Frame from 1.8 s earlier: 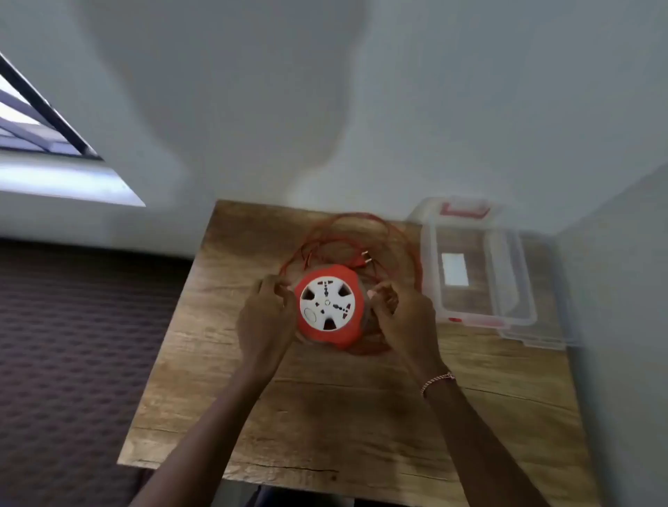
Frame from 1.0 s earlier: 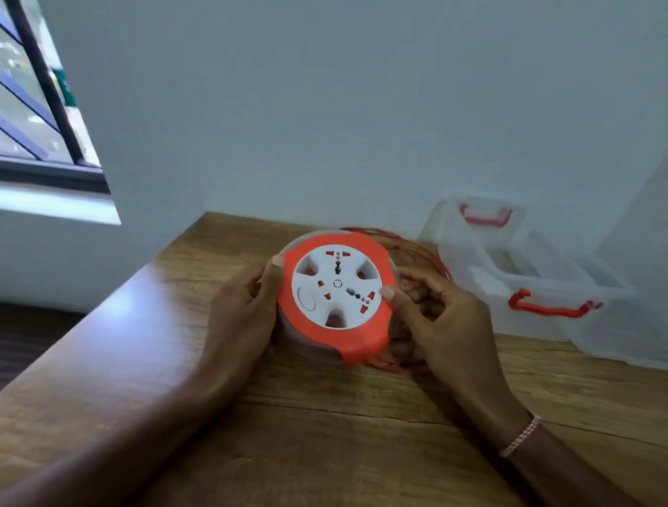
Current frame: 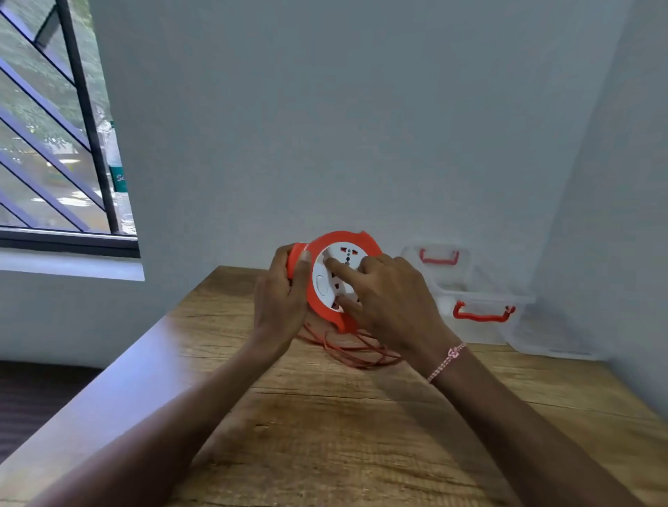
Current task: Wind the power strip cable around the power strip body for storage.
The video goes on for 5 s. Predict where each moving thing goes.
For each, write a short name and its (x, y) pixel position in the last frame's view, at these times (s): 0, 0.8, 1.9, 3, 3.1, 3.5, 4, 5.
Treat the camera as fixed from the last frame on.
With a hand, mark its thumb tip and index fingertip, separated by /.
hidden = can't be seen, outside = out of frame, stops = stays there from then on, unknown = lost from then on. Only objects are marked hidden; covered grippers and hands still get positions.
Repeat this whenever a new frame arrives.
left hand: (305, 250)/(315, 246) (314, 261)/(314, 249) (307, 256)/(317, 269) (323, 267)/(317, 276) (318, 265)/(314, 275) (313, 257)/(315, 268) (309, 253)/(312, 265) (308, 251)/(307, 259)
right hand: (337, 294)/(331, 252) (347, 260)/(368, 269) (363, 273)/(379, 245) (341, 302)/(351, 260) (339, 304)/(346, 263) (332, 282)/(358, 259) (360, 315)/(332, 273) (360, 294)/(347, 251)

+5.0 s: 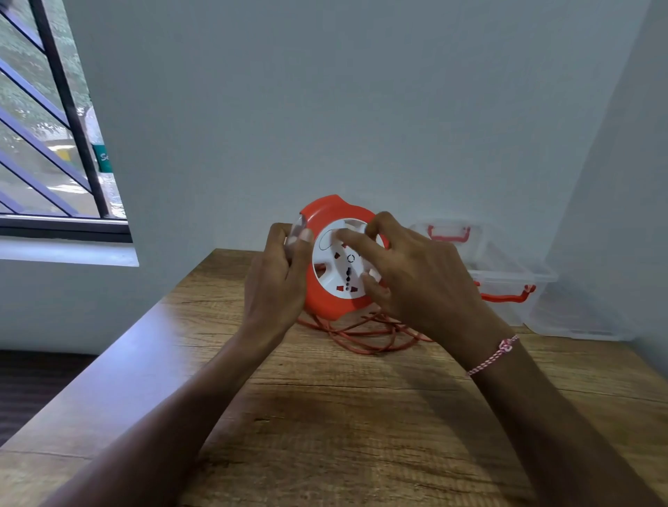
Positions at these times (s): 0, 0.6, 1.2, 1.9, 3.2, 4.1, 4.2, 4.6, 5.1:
red and white extension reel with red cable: (343, 258) (343, 260) (322, 245) (324, 256) (330, 263) (335, 263) (339, 264) (346, 262) (338, 259)
left hand: (307, 229)/(306, 239) (304, 230)/(305, 242) (276, 227)/(279, 236) (279, 229)/(286, 242) (292, 236)/(296, 243) (299, 236)/(300, 243) (300, 236)/(301, 243) (307, 237)/(305, 242) (299, 233)/(298, 242)
right hand: (365, 275)/(350, 229) (342, 286)/(349, 231) (395, 255)/(393, 254) (383, 370)/(359, 353) (351, 286)/(328, 253) (347, 284)/(335, 247) (349, 286)/(332, 248) (334, 248)/(371, 243) (351, 278)/(331, 243)

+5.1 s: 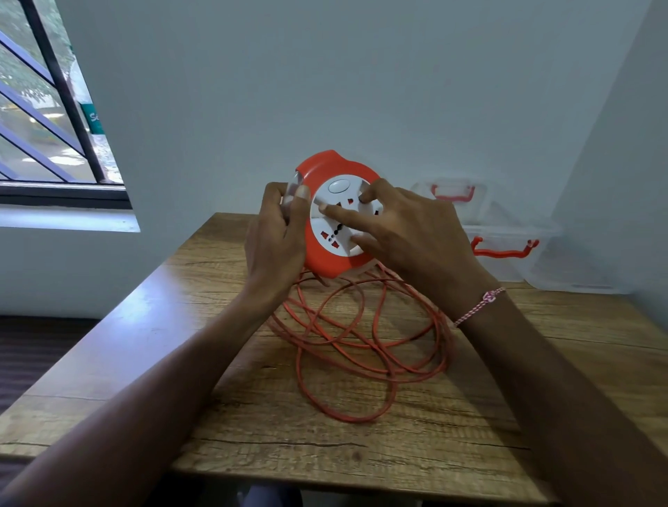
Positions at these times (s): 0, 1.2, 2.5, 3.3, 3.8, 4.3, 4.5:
red and white extension reel with red cable: (340, 214) (351, 223) (345, 225) (348, 223) (356, 226) (343, 223) (349, 226)
left hand: (300, 187)/(299, 198) (320, 190)/(316, 203) (307, 190)/(307, 207) (313, 191)/(312, 208) (320, 194)/(320, 211) (307, 189)/(307, 206) (315, 190)/(316, 206)
right hand: (353, 233)/(333, 197) (336, 217)/(374, 201) (359, 245)/(339, 210) (352, 230)/(361, 201) (339, 240)/(366, 202) (365, 244)/(334, 216) (365, 247)/(335, 217)

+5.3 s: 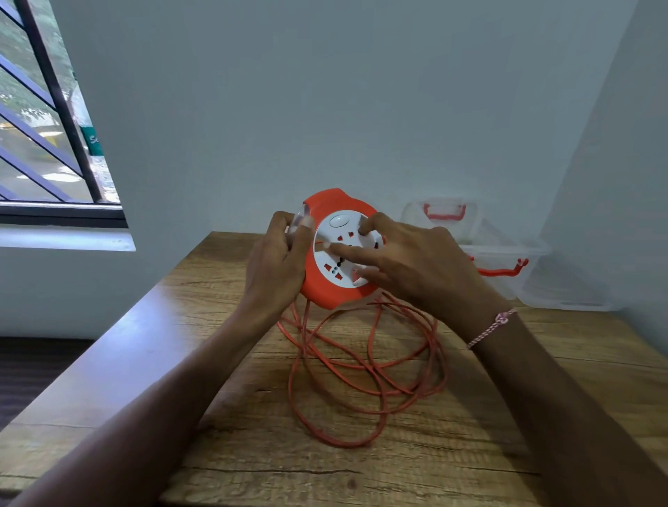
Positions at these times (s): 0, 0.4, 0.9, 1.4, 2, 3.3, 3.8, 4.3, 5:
right hand: (361, 272)/(334, 243) (329, 253)/(364, 229) (352, 270)/(333, 238) (349, 235)/(372, 222) (333, 241)/(365, 216) (340, 228)/(374, 228) (351, 270)/(336, 237) (346, 253)/(354, 222) (333, 263)/(366, 242)

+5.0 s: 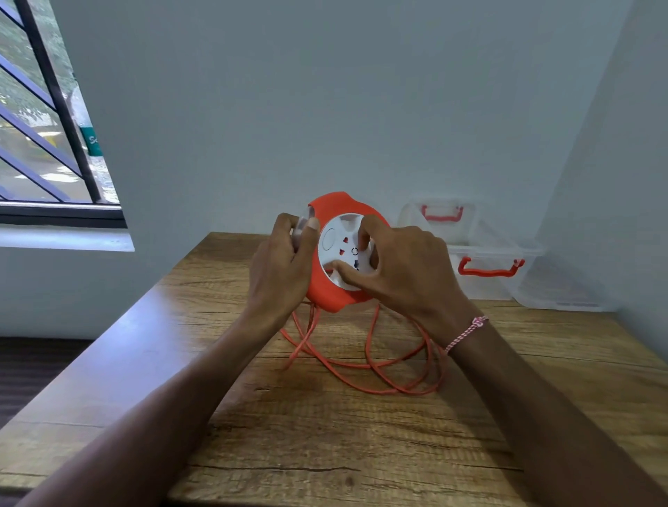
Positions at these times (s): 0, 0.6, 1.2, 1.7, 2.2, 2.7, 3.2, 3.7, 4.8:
red and white extension reel with red cable: (347, 251) (322, 233) (298, 214) (305, 219) (319, 229) (336, 247) (341, 256) (353, 254) (347, 243)
left hand: (311, 217)/(309, 235) (278, 202)/(283, 228) (245, 192)/(258, 210) (256, 195)/(265, 212) (272, 203)/(279, 221) (304, 210)/(300, 228) (312, 215)/(308, 236) (322, 219)/(316, 234) (312, 216)/(303, 227)
right hand: (331, 263)/(364, 242) (346, 331)/(342, 319) (365, 361)/(357, 338) (377, 296)/(390, 305) (371, 245)/(373, 228) (369, 260)/(321, 249) (354, 278)/(334, 244) (340, 236)/(373, 238) (349, 227)/(376, 229)

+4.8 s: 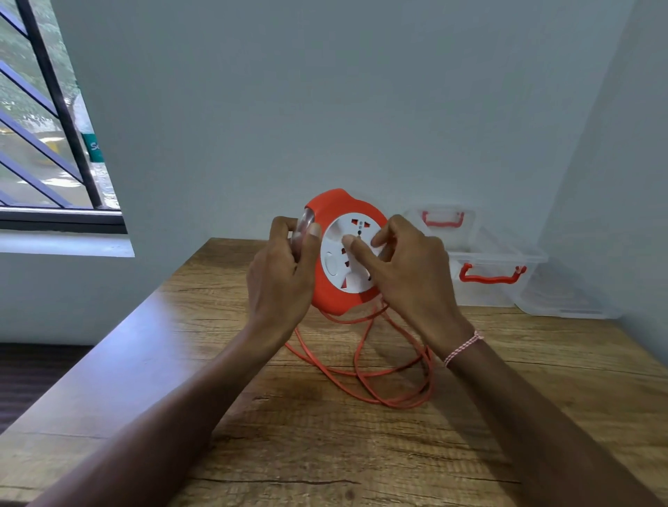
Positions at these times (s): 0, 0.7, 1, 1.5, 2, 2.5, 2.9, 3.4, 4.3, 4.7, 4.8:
red and white extension reel with red cable: (348, 251) (350, 255) (340, 245) (347, 250) (337, 241) (350, 252) (339, 244) (349, 255) (346, 255) (345, 248) (340, 242)
left hand: (312, 224)/(303, 235) (320, 227)/(309, 231) (303, 216)/(295, 225) (313, 221)/(304, 229) (300, 212)/(294, 224) (316, 220)/(309, 229) (301, 214)/(297, 229) (319, 221)/(309, 230) (312, 221)/(306, 236) (309, 218)/(300, 228) (302, 214)/(296, 225)
right hand: (349, 235)/(377, 237) (340, 237)/(372, 239) (342, 260)/(357, 225) (331, 262)/(356, 225) (344, 263)/(351, 220) (338, 235)/(371, 233) (344, 262)/(347, 224) (334, 245)/(369, 237) (334, 275)/(350, 230) (346, 240)/(370, 222) (345, 259)/(353, 220)

